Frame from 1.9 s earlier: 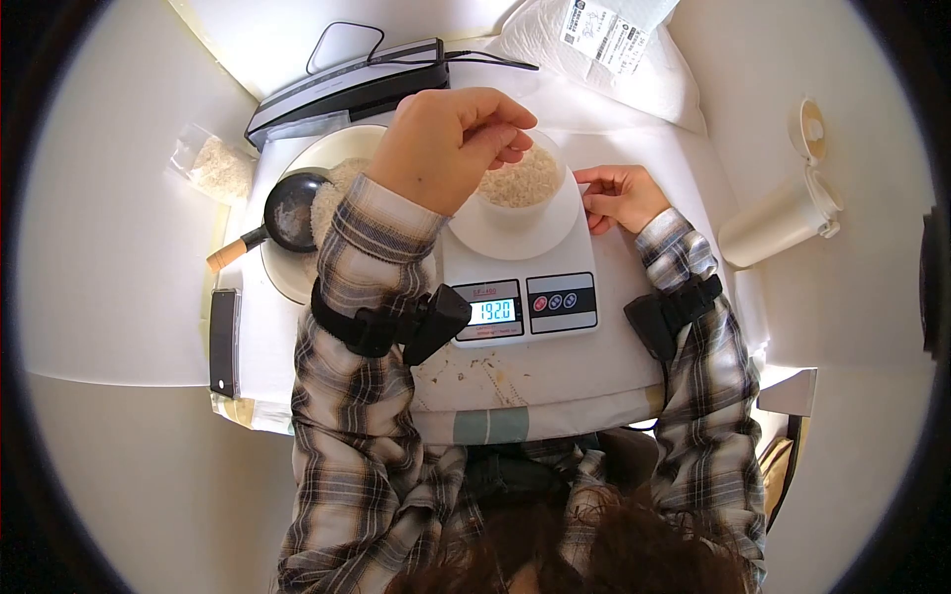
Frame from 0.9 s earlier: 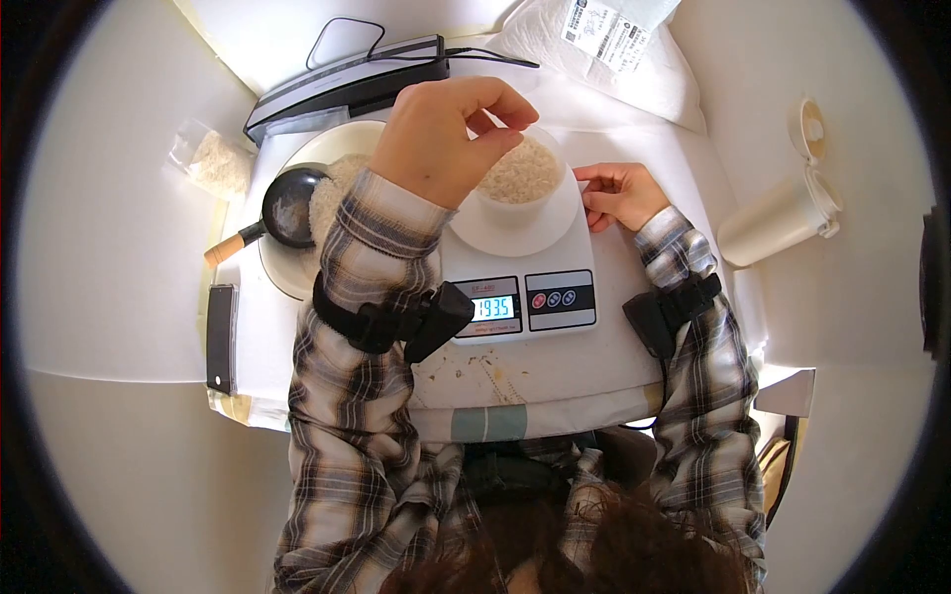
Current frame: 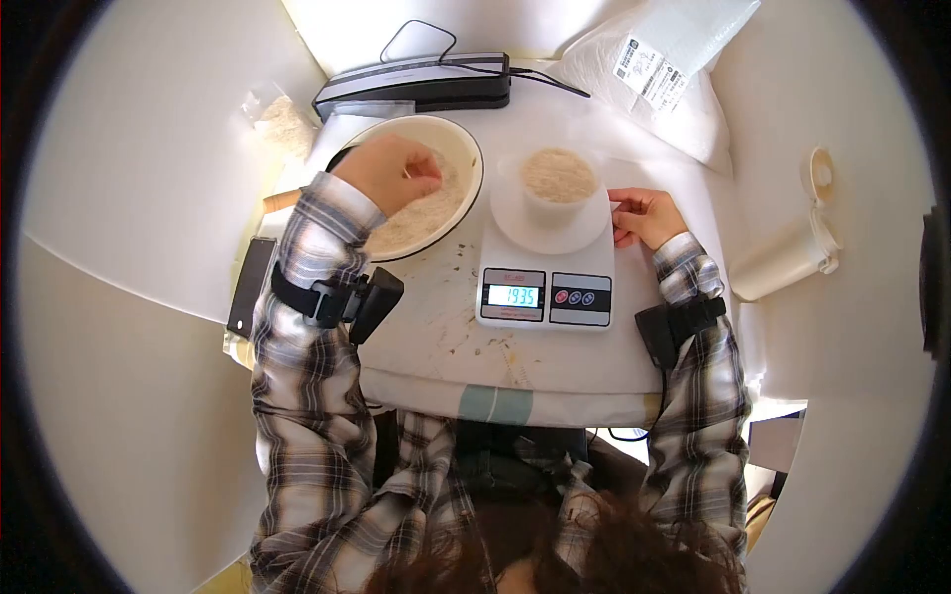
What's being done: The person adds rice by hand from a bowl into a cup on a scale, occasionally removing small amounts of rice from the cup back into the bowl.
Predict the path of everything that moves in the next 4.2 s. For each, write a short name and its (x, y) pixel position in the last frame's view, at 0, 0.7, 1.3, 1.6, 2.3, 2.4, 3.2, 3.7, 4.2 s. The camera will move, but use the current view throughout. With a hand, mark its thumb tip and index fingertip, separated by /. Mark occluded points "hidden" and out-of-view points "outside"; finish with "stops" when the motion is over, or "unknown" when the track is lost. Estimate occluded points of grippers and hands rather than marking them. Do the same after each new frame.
pinch of white rice: hidden (421, 225) (425, 160) (536, 147) (573, 150) (575, 152) (566, 155) (569, 155) (569, 143)
left hand: (434, 180)/(430, 175) (415, 227)/(419, 223) (416, 156)/(420, 159) (533, 144)/(530, 142) (571, 150)/(568, 143) (571, 150)/(567, 142) (559, 152)/(560, 147) (557, 158)/(566, 147) (560, 146)/(566, 140)

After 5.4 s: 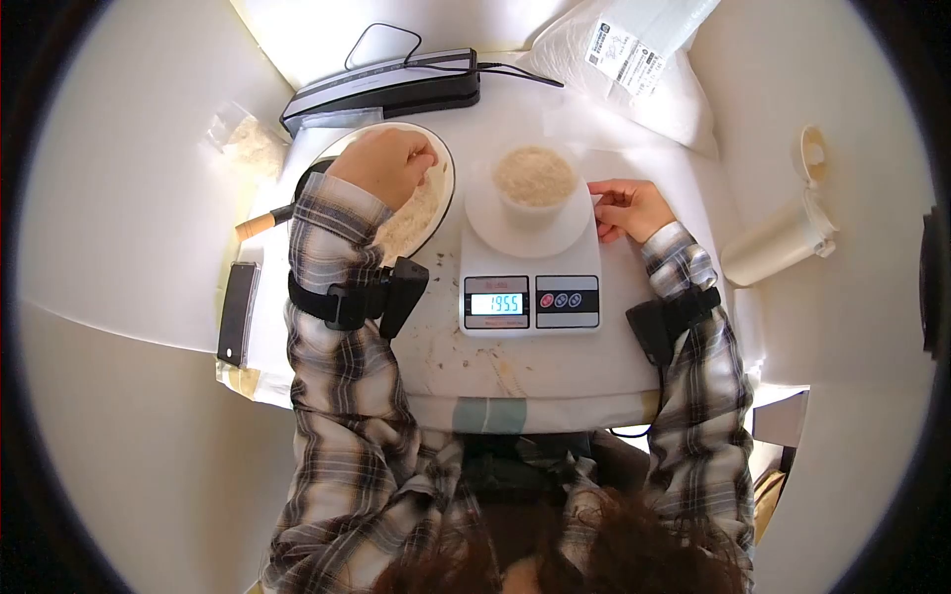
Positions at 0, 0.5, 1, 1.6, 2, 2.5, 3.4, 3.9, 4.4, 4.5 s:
pinch of white rice: hidden (406, 231) (390, 216) (408, 158) (550, 153) (530, 140) (539, 137) (545, 146) stops
left hand: (425, 160)/(421, 162) (400, 230)/(404, 221) (383, 220)/(389, 215) (406, 155)/(408, 152) (546, 151)/(542, 145) (524, 142)/(523, 133) (525, 139)/(529, 131) (535, 147)/(535, 137) stops

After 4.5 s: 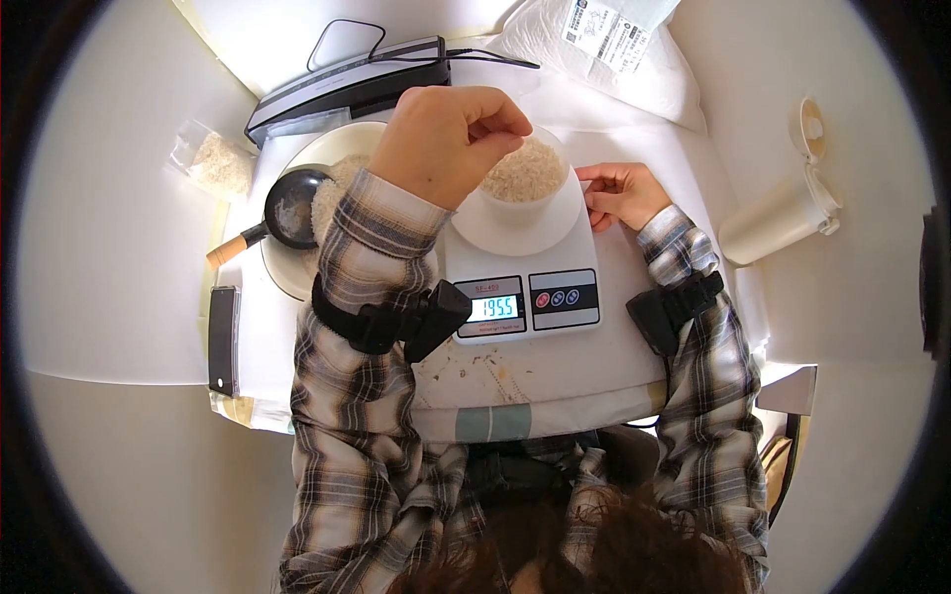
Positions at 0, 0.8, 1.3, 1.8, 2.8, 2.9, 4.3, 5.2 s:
pinch of white rice: (525, 138) hidden hidden (377, 229) (361, 213) (377, 181) (527, 133) (531, 139)
left hand: (511, 139)/(515, 127) (505, 133)/(515, 112) (421, 164)/(423, 143) (369, 231)/(371, 216) (359, 208)/(358, 207) (368, 185)/(367, 184) (520, 131)/(520, 123) (518, 141)/(522, 131)

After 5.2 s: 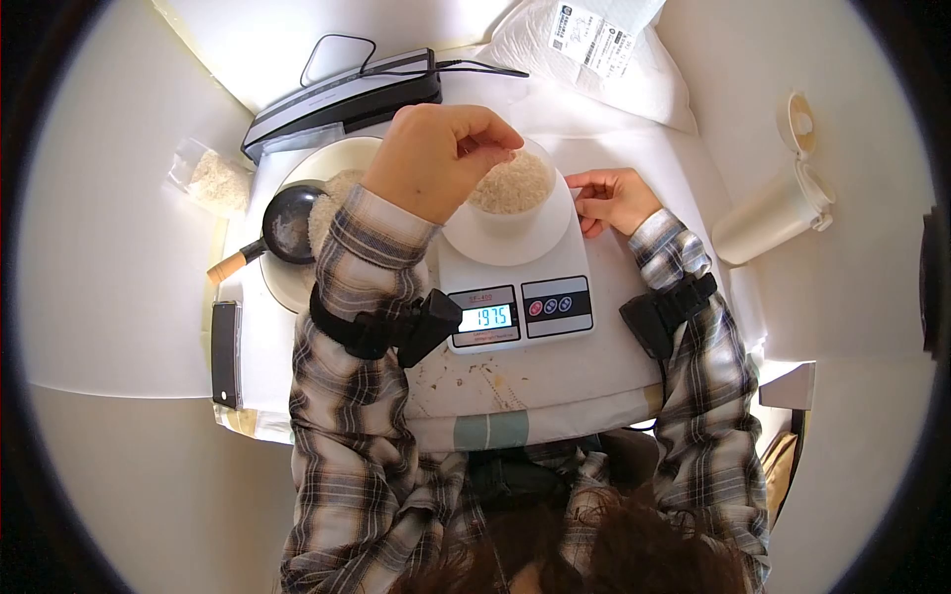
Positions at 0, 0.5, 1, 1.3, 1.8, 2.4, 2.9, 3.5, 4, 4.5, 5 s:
pinch of white rice: (516, 151) (518, 156) (519, 149) (517, 157) (518, 155) (499, 174) (507, 170) (416, 143) (374, 225) (375, 259) hidden
left hand: (503, 154)/(507, 143) (511, 158)/(509, 149) (507, 153)/(513, 141) (508, 160)/(510, 145) (509, 154)/(511, 146) (491, 176)/(486, 169) (501, 171)/(497, 166) (408, 145)/(397, 139) (370, 229)/(366, 216) (367, 263)/(373, 255) (357, 231)/(363, 225)

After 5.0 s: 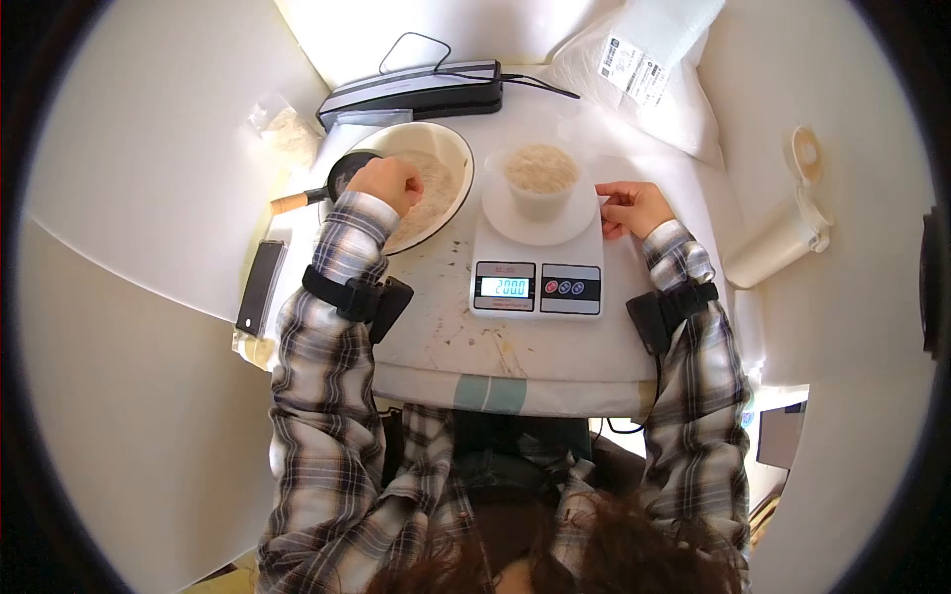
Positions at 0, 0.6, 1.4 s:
left hand: (412, 195)/(418, 192) (419, 180)/(427, 174) (397, 164)/(401, 155)
right hand: (607, 211)/(595, 193) (605, 209)/(596, 193) (630, 178)/(631, 163)

